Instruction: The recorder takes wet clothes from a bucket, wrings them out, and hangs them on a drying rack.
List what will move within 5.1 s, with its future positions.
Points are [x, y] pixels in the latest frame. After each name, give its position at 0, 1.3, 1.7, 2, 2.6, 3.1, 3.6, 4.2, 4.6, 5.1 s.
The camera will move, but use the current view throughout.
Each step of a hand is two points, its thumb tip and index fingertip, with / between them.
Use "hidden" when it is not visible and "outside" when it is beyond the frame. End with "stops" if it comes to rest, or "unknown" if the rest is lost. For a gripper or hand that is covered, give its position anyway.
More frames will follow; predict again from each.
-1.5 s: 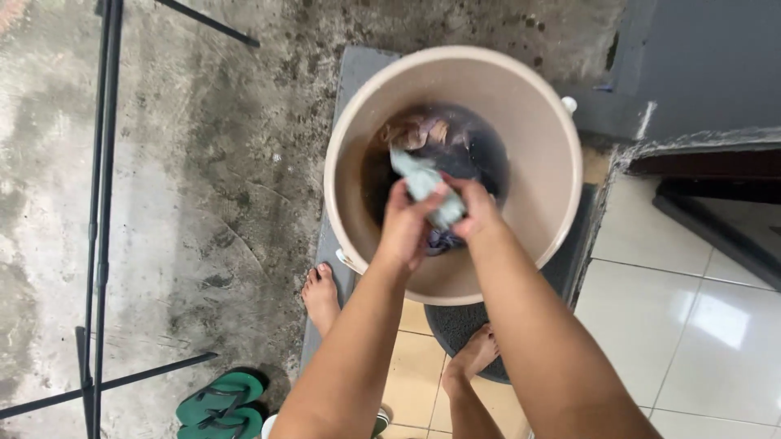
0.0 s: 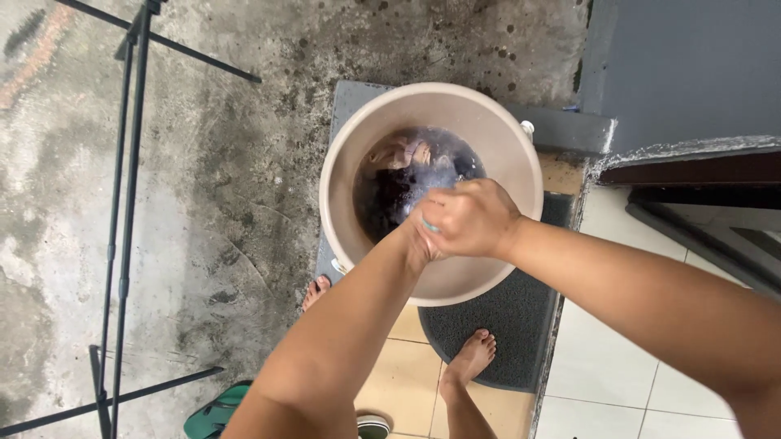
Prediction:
light green palm-print shirt: [431, 224] [466, 199] [684, 99] hidden hidden hidden hidden hidden hidden hidden
left hand: [422, 180]/[437, 177] [517, 191]/[466, 71] unknown
right hand: [428, 225]/[434, 217] [506, 144]/[483, 79] [697, 44]/outside outside unknown

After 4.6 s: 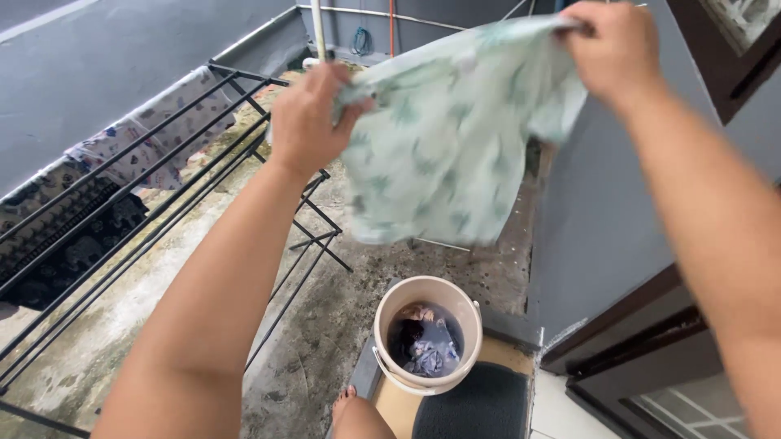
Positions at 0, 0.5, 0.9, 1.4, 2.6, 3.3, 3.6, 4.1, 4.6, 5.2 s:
light green palm-print shirt: [445, 140] [378, 125] [316, 272] outside outside outside [19, 337] [26, 337] outside hidden
left hand: [356, 104]/[347, 86] [296, 144]/[304, 132] [239, 225]/[237, 223] outside outside outside outside/[1, 384] [10, 383]/[12, 373] [153, 197]/[136, 159] [423, 270]/[425, 239]
right hand: [540, 78]/[534, 70] [466, 85]/[456, 74] [394, 195]/[398, 196] [101, 34]/[118, 38] [85, 299]/[45, 279] [78, 267]/[66, 273] [95, 280]/[89, 282] [112, 296]/[69, 284] [231, 186]/[215, 161] [467, 289]/[464, 267]

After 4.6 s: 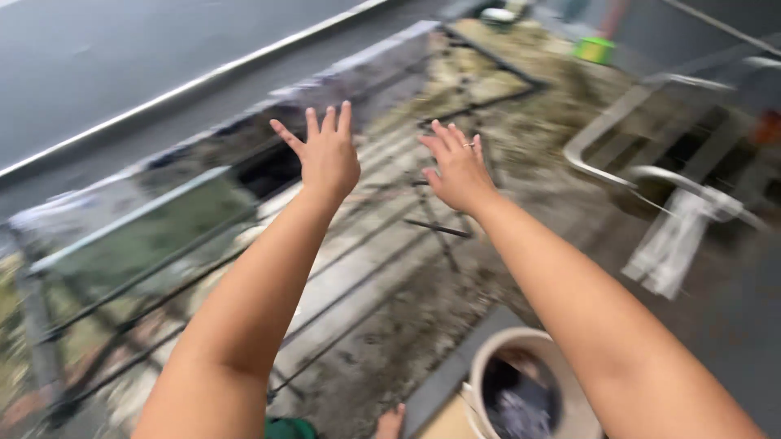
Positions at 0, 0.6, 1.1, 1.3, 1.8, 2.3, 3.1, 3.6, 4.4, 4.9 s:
white garment with colorful car print: [525, 409] [525, 409] [525, 409] outside [545, 406] [517, 422] [552, 410] [544, 421] [565, 416] outside
left hand: [343, 159]/[345, 110] [582, 352]/[603, 317] [502, 416]/[504, 397] outside/[492, 438] [513, 408]/[510, 397] [478, 417]/[477, 421] [538, 424]/[529, 417] [505, 416]/[521, 428] [487, 373]/[482, 378] [654, 427]/[634, 380]
right hand: [425, 176]/[422, 141] [652, 423]/[660, 393] outside outside [526, 430]/[532, 423] [509, 435]/[511, 435] [543, 421]/[523, 412] [524, 418]/[526, 424] [592, 438]/[590, 438] [673, 416]/[683, 373]

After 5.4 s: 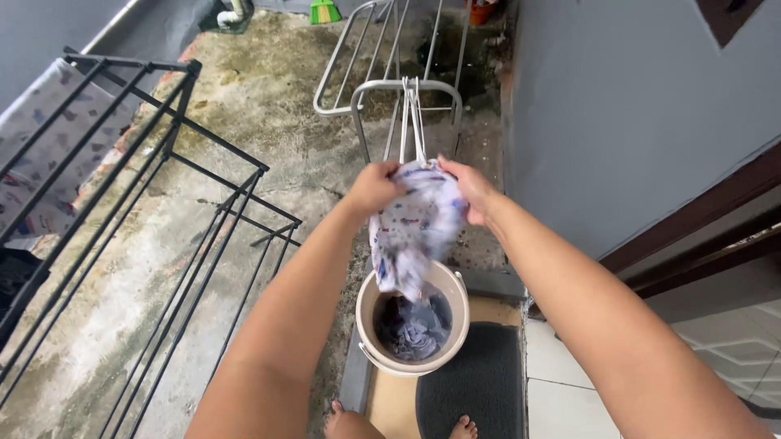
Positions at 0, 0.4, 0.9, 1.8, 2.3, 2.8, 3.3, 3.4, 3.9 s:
white garment with colorful car print: [415, 222] [432, 216] [437, 195] [403, 107] [429, 177] [369, 101] [336, 162] [319, 149] [168, 161]
left hand: [406, 189]/[411, 175] [400, 229]/[407, 214] [327, 129]/[338, 136] [223, 83]/[201, 90] [252, 140]/[256, 144] [208, 116]/[192, 115] [195, 142]/[167, 125] [185, 153]/[148, 125] outside
right hand: [436, 156]/[415, 181] [449, 135]/[432, 158] [479, 184]/[492, 195] outside outside [525, 18]/[532, 15] [481, 47]/[483, 37] [436, 36]/outside [287, 23]/[278, 7]

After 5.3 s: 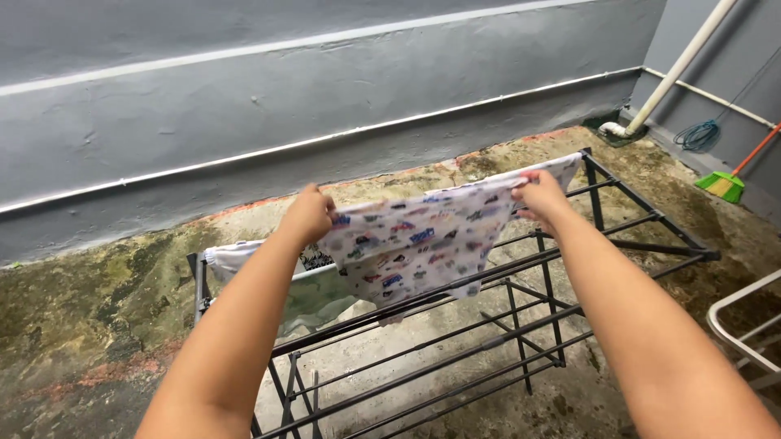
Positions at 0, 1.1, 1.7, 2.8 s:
white garment with colorful car print: [421, 241] [444, 251] [445, 244] hidden
left hand: [334, 216]/[333, 211] [405, 265]/[388, 260] [365, 265]/[372, 258] outside/[641, 436]
right hand: [515, 192]/[521, 176] [510, 212]/[516, 209] [525, 196]/[528, 196] outside

